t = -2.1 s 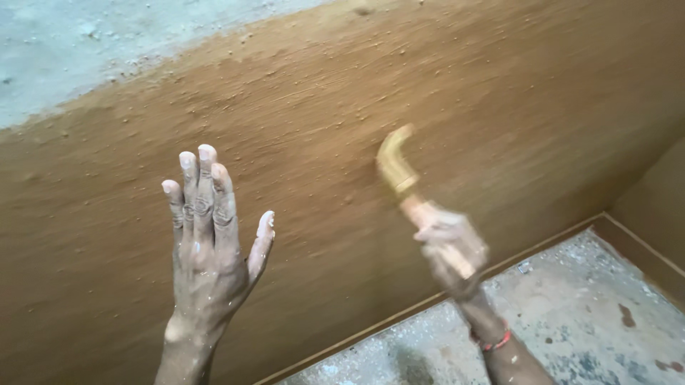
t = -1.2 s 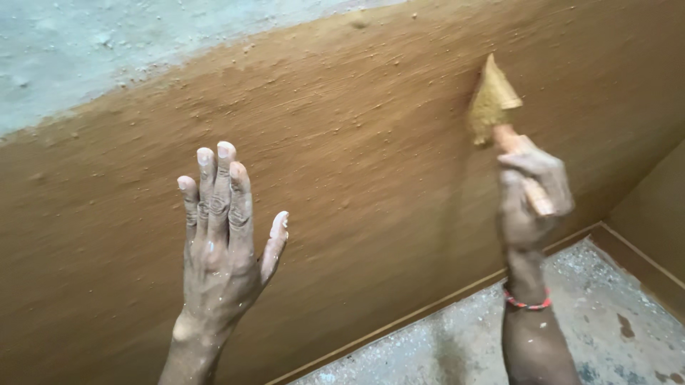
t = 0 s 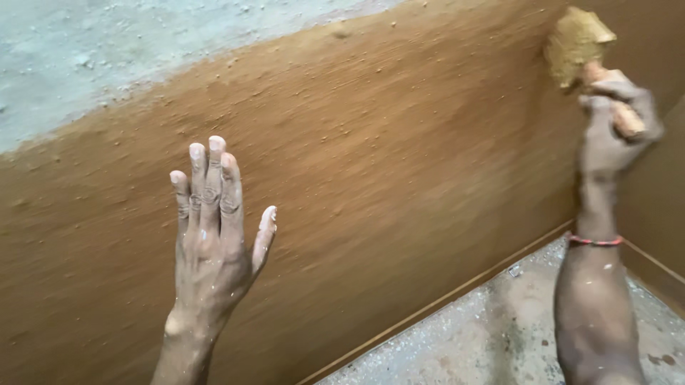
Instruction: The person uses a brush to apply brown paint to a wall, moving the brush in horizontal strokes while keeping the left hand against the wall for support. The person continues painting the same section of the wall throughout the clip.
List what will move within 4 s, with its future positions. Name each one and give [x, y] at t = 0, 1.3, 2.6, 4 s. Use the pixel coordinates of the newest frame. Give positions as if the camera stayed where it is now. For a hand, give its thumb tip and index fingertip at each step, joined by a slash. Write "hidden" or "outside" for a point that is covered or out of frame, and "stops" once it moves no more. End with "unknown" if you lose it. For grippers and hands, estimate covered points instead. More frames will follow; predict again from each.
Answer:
wooden-handled paint brush: [594, 73] [512, 107] [445, 176] [446, 211]
left hand: [272, 212]/[225, 156] [237, 250]/[190, 204] [142, 296]/[62, 255] [184, 284]/[123, 239]
right hand: [599, 90]/[602, 87] [524, 138]/[527, 126] [465, 200]/[478, 201] [449, 240]/[451, 240]

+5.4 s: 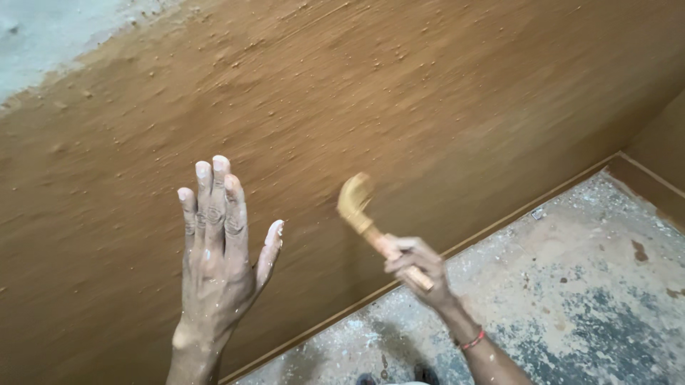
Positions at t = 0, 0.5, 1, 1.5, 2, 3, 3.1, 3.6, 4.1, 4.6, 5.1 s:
wooden-handled paint brush: [375, 234] [427, 194] [511, 158] [458, 176] [575, 95] [673, 21] [604, 45] [477, 101] outside [456, 67] [108, 274]
left hand: [279, 225]/[226, 177] [285, 224]/[238, 175] [311, 216]/[277, 161] [337, 210]/[315, 153] [339, 214]/[316, 154] [334, 196]/[311, 128] [333, 197]/[309, 127] [311, 179]/[275, 104] [267, 179]/[208, 100] [161, 238]/[38, 193] [2, 332]/outside
right hand: [389, 270]/[386, 269] [444, 226]/[446, 226] [509, 189]/[512, 188] [484, 211]/[483, 211] [573, 123]/[578, 124] [668, 51]/[671, 54] [602, 85]/[607, 84] [503, 144]/[506, 142] outside [456, 105]/[464, 114] [150, 328]/[136, 337]

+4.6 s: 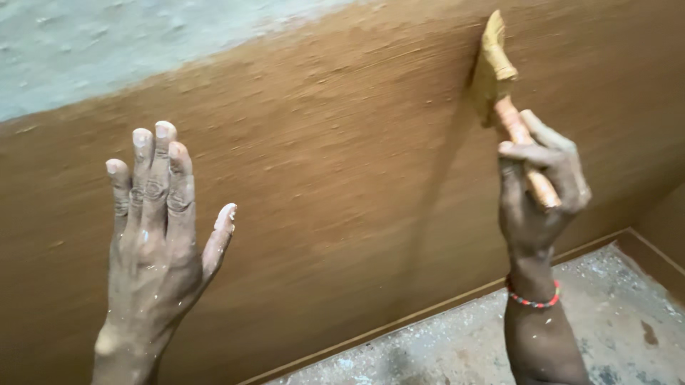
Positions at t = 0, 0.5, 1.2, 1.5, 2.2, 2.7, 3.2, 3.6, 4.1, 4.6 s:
wooden-handled paint brush: [506, 108] [185, 231] [440, 192] [328, 223] [429, 235] [236, 339] [438, 261] [245, 353] [435, 267] [302, 324]
left hand: [232, 210]/[173, 145] [79, 268]/outside [124, 257]/[34, 207] [136, 256]/[45, 207] [147, 262]/[69, 207] [147, 269]/[61, 215] [125, 287]/[33, 240] [143, 291]/[59, 241] [149, 307]/[66, 256] [215, 298]/[155, 245]
right hand: [502, 139]/[509, 147] [207, 288]/[198, 290] [442, 225]/[454, 237] [324, 262]/[332, 268] [428, 273]/[424, 267] [264, 373]/[259, 373] [437, 295]/[433, 296] [270, 380]/[266, 384] [439, 294]/[436, 300] [328, 354]/[324, 360]

